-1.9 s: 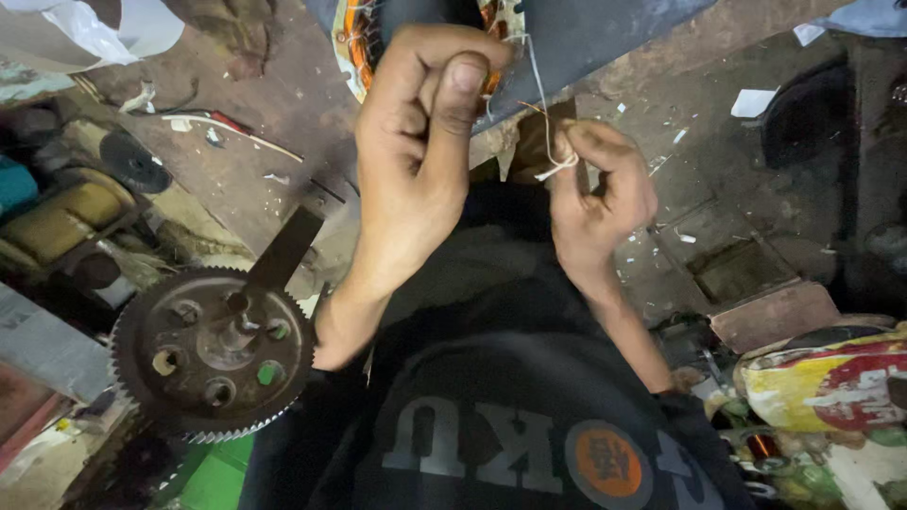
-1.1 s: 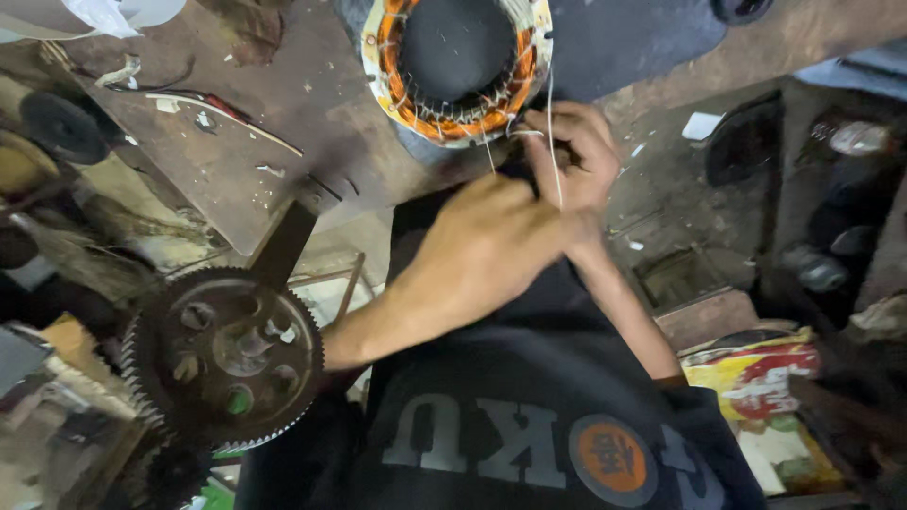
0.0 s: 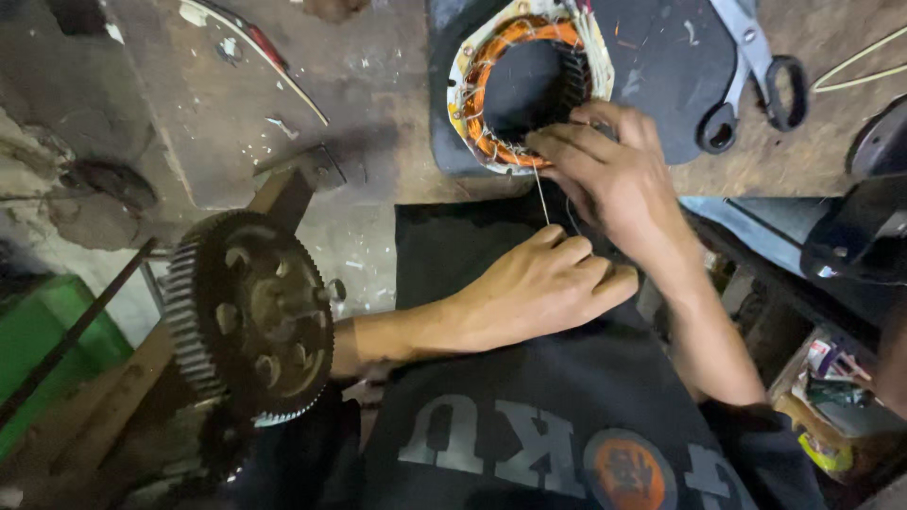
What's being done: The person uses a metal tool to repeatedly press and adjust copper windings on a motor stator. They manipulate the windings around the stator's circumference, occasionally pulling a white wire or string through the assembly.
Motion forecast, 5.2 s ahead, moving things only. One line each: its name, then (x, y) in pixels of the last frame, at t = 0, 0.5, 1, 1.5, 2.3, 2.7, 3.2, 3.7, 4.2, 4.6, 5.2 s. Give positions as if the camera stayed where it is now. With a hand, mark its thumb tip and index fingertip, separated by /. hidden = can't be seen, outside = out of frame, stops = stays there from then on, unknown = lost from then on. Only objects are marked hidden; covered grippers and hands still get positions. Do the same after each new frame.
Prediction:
motor stator with copper windings: (529, 85) (538, 88) (538, 88) (523, 94) (519, 90) (520, 90) (519, 94) (512, 97) (510, 91) (506, 114) (509, 115)
white lacing string: (543, 198) (560, 195) (564, 190) (545, 202) (558, 186) (657, 171) (571, 174) (558, 163) (572, 153) (595, 181) (608, 187)
left hand: (597, 293)/(618, 275) (595, 288)/(609, 274) (601, 280)/(594, 267) (502, 208)/(533, 178) (516, 196)/(530, 171) (512, 196)/(527, 169) (512, 205)/(524, 182) (534, 186)/(522, 191) (527, 185)/(524, 165) (549, 193)/(529, 175) (538, 201)/(535, 179)
right hand: (550, 175)/(536, 138) (648, 150)/(640, 97) (606, 184)/(603, 171) (574, 216)/(548, 193) (596, 171)/(574, 138) (757, 232)/(750, 214) (566, 194)/(582, 155) (633, 120)/(606, 161) (676, 84)/(634, 134) (598, 72)/(584, 123) (613, 112)/(597, 135)

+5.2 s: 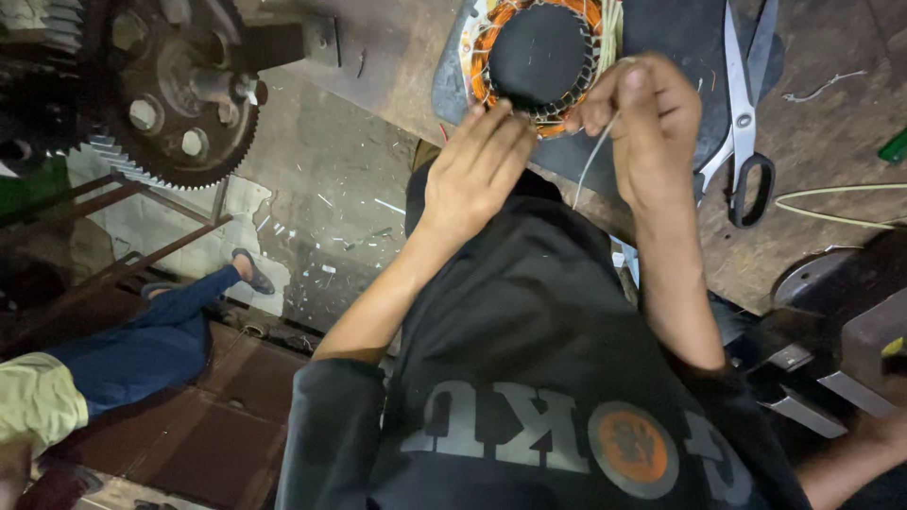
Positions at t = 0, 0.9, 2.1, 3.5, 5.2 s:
motor stator with copper windings: (540, 54) (525, 65) (535, 21) (530, 26) hidden
white lacing string: (591, 163) (578, 168) (553, 134) (555, 120) hidden
left hand: (520, 157)/(530, 128) (524, 172)/(519, 135) (519, 128)/(536, 106) (514, 125)/(530, 107) unknown
right hand: (634, 79)/(605, 112) (607, 45)/(574, 92) (543, 130)/(548, 127) (548, 121)/(558, 106) (562, 142)/(560, 139)

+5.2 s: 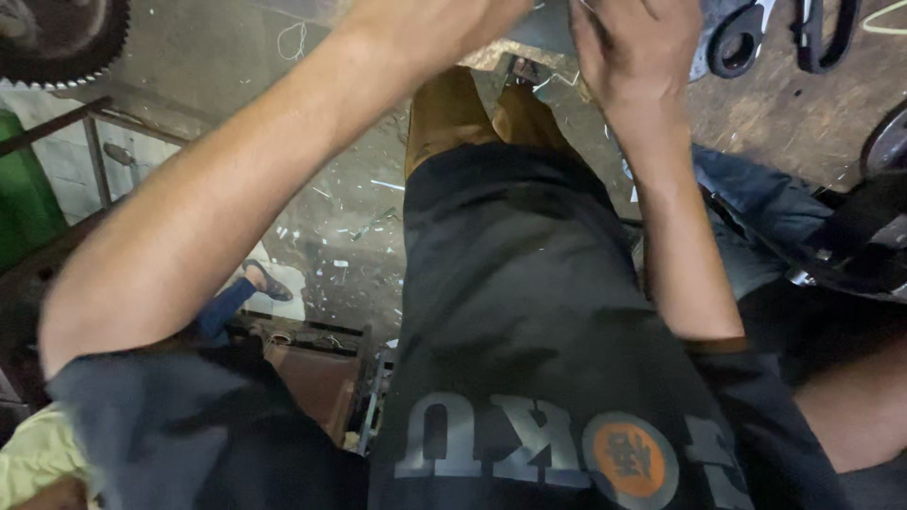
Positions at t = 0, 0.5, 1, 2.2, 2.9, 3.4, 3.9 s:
right hand: (589, 13)/(587, 3) (588, 3)/(599, 5) (557, 8)/outside outside unknown

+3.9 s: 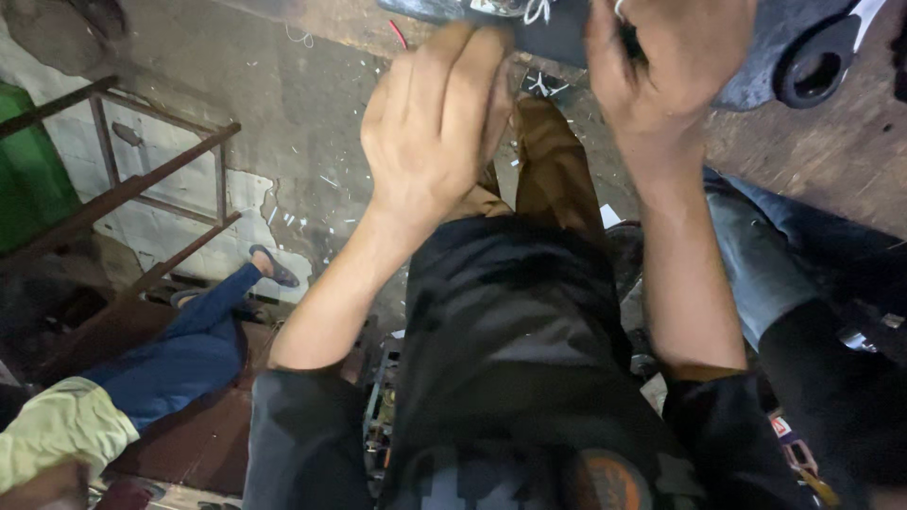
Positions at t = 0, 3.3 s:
motor stator with copper windings: (496, 4) (576, 32)
white lacing string: (537, 11) (616, 48)
left hand: (495, 64)/(503, 19) (555, 53)/(558, 26)
right hand: (608, 8)/outside (615, 40)/(616, 62)

